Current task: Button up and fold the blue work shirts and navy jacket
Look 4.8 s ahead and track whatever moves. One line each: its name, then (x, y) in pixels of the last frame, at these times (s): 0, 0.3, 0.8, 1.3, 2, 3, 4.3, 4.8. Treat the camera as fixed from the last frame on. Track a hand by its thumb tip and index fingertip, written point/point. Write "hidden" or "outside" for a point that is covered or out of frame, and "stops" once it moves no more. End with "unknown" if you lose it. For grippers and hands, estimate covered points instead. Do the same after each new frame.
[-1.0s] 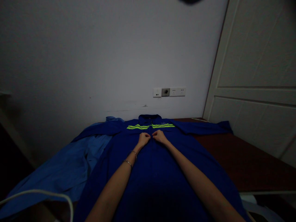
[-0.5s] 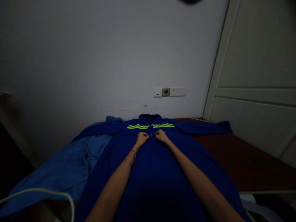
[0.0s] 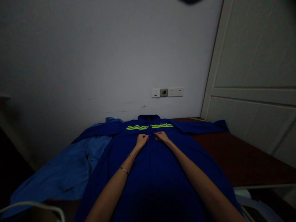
left hand: (148, 136)/(149, 139) (154, 149)/(150, 152) (150, 148)/(149, 150) (149, 153)/(149, 154) (150, 153)/(149, 154) (149, 149)/(148, 151) (152, 154)/(150, 154) (149, 153)/(151, 153)
right hand: (155, 134)/(155, 136) (155, 138)/(154, 138) (151, 149)/(150, 148) (150, 149)/(151, 148) (151, 150)/(152, 149) (152, 147)/(152, 148) (153, 152)/(152, 149) (154, 152)/(152, 150)

